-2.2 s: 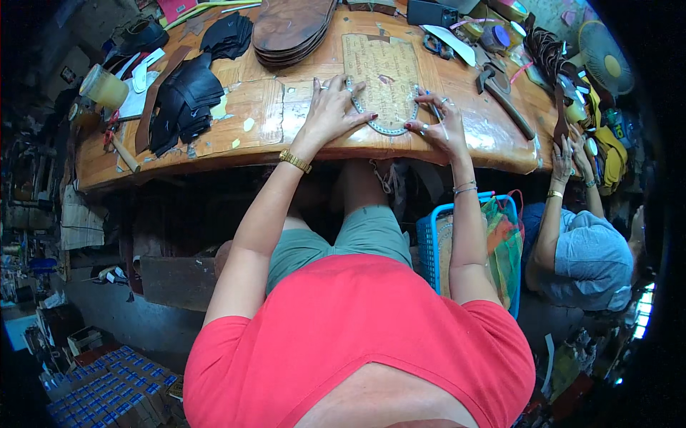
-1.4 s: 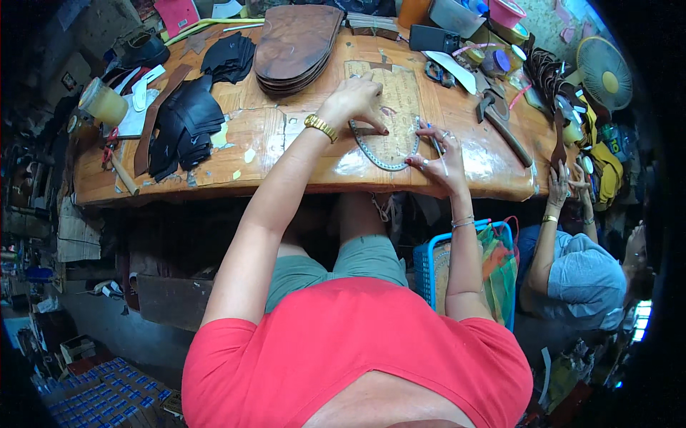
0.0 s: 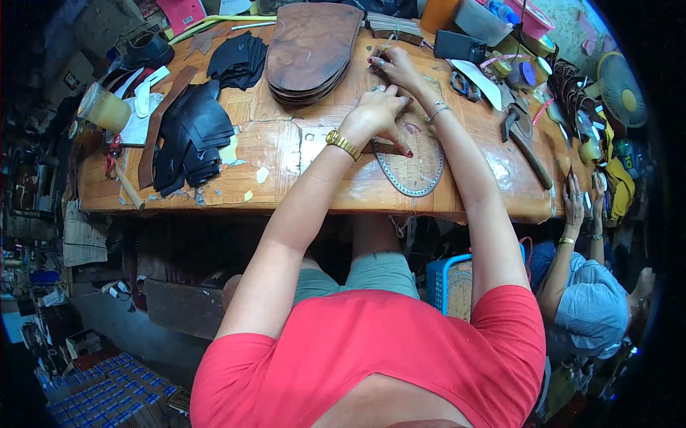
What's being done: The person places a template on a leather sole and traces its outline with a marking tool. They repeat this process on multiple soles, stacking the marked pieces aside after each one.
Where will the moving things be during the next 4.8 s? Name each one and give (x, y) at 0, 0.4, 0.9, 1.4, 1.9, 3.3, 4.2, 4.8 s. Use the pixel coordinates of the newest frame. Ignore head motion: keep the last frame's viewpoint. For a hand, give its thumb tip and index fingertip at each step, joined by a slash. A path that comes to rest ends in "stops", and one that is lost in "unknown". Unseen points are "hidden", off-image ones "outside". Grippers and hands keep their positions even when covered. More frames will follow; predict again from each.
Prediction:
thin marking pen: (386, 45) (409, 52) (418, 51) (426, 58) (434, 52) (454, 128) (455, 132) (456, 138)
right hand: (369, 59)/(372, 60) (392, 63)/(395, 64) (404, 67)/(408, 69) (417, 63)/(420, 67) (421, 64)/(423, 68) (449, 125)/(445, 129) (447, 131)/(443, 133) (446, 137)/(441, 140)

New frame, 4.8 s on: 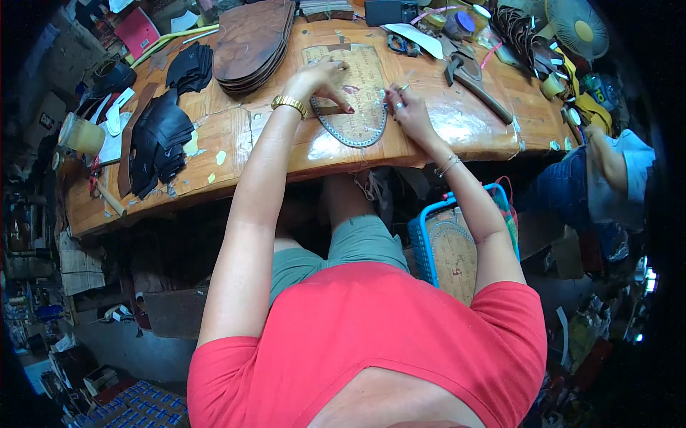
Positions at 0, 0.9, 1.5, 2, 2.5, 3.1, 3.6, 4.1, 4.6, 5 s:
thin marking pen: (400, 91) (404, 101) (406, 103) (400, 109) (394, 116) (388, 118) (382, 118) (376, 117) (367, 122) (365, 114)
right hand: (389, 92)/(386, 97) (392, 101)/(389, 110) (392, 104)/(388, 115) (386, 110)/(385, 119) (380, 119)/(379, 125) (375, 123)/(375, 130) (370, 124)/(371, 132) (365, 123)/(363, 129) (354, 128)/(356, 131) (354, 120)/(352, 127)

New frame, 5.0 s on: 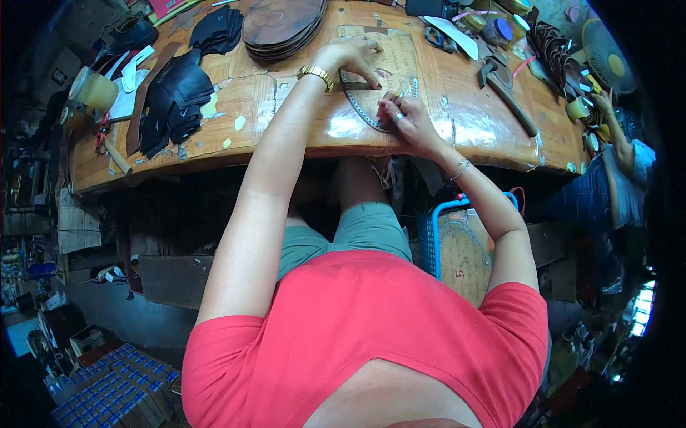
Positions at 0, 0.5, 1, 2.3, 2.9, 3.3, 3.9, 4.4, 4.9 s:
thin marking pen: (396, 100) (387, 102) (386, 89) (380, 75) (374, 70) (367, 67) (360, 53) (363, 58) (365, 50)
left hand: (374, 89)/(377, 49) (372, 82)/(378, 48) (370, 79)/(379, 49) (368, 73)/(379, 51) (361, 68)/(375, 48) (359, 67)/(373, 49) (356, 67)/(371, 51) (354, 64)/(370, 35) (350, 60)/(366, 25)
right hand: (384, 104)/(380, 110) (374, 106)/(374, 112) (372, 93)/(369, 100) (365, 81)/(364, 87) (359, 73)/(356, 81) (352, 73)/(352, 80) (349, 72)/(350, 74) (349, 61)/(349, 73) (352, 52)/(348, 63)

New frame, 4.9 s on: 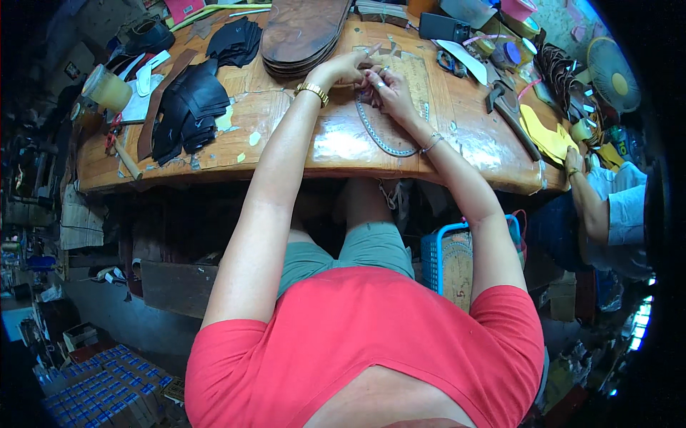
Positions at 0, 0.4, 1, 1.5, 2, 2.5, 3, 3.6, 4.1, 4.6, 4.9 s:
tan cardboard template: (409, 83) (409, 83) (409, 83) (409, 83) (395, 104) (359, 116) (266, 130) (406, 118) (481, 109) stops
thin marking pen: (379, 73) (370, 69) (374, 72) (428, 70) (439, 90) (459, 93) (395, 60) (458, 122) (502, 133) (502, 134) (504, 142)
brown leather sole piece: hidden hidden hidden hidden hidden (409, 104) (409, 104) (397, 101) (389, 99) (393, 91) (361, 30)
left hand: (362, 81)/(380, 46) (363, 80)/(379, 48) (365, 81)/(380, 54) (365, 78)/(379, 57) (367, 77)/(347, 55) (329, 83)/(321, 61) (240, 114)/(237, 98) (365, 74)/(364, 63) (375, 93)/(346, 79) (375, 76)/(354, 50) (335, 11)/outside
right hand: (367, 74)/(362, 85) (359, 85)/(361, 89) (360, 79)/(359, 84) (429, 64)/(421, 62) (428, 86)/(429, 83) (452, 75)/(438, 68) (382, 59)/(377, 55) (437, 115)/(442, 101) (495, 122)/(499, 114) stops

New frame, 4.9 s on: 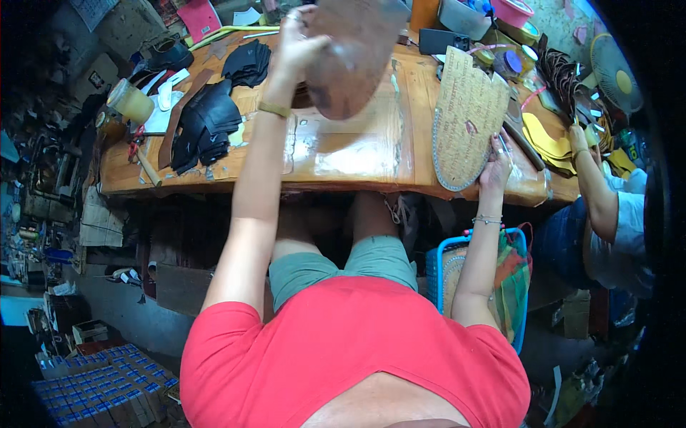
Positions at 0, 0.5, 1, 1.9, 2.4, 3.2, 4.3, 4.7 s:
tan cardboard template: (468, 120) (459, 118) (454, 120) (458, 119) (459, 119) (490, 118) (459, 137) (458, 138)
thin marking pen: (505, 152) (503, 152) (503, 148) (510, 132) (507, 133) (513, 154) (504, 150) (453, 115)
brown leather sole piece: (354, 51) (308, 49) stops
brown leather sole piece: hidden hidden hidden (262, 297) (252, 295) (384, 106) (385, 122) (385, 122)
left hand: (331, 35)/(317, 6) (289, 44)/(280, 27) (283, 36)/(272, 19) (258, 286)/(232, 274) (238, 272)/(232, 263) (428, 138)/(446, 139) (377, 177)/(352, 100) (379, 170)/(352, 97)
right hand: (495, 136)/(498, 128) (490, 136)/(494, 127) (488, 132)/(492, 122) (494, 126)/(498, 117) (494, 126)/(498, 117) (505, 137)/(505, 126) (499, 132)/(501, 127) (435, 93)/(427, 90)

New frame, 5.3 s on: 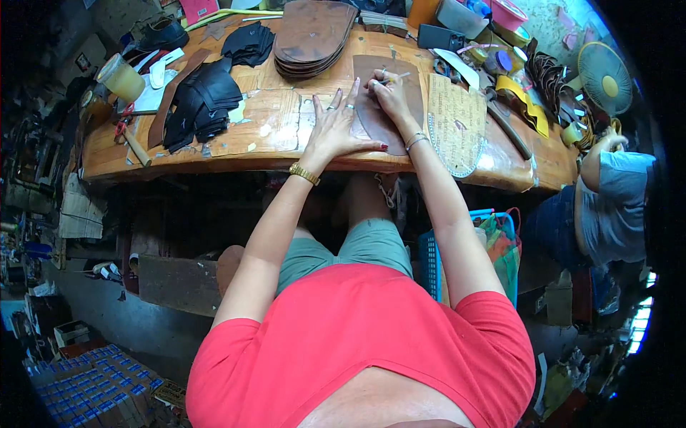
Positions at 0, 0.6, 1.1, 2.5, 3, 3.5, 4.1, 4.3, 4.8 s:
tan cardboard template: (457, 124) (457, 124) (457, 124) (450, 96) (387, 103) stops
thin marking pen: (394, 78) (391, 78) (404, 77) (505, 104) (430, 98) (442, 132) stops
right hand: (370, 83)/(370, 85) (372, 81)/(370, 80) (386, 77)/(380, 79) (482, 80)/(489, 81) (413, 91)/(422, 88) (416, 143)/(426, 124) (421, 140)/(429, 124) stops

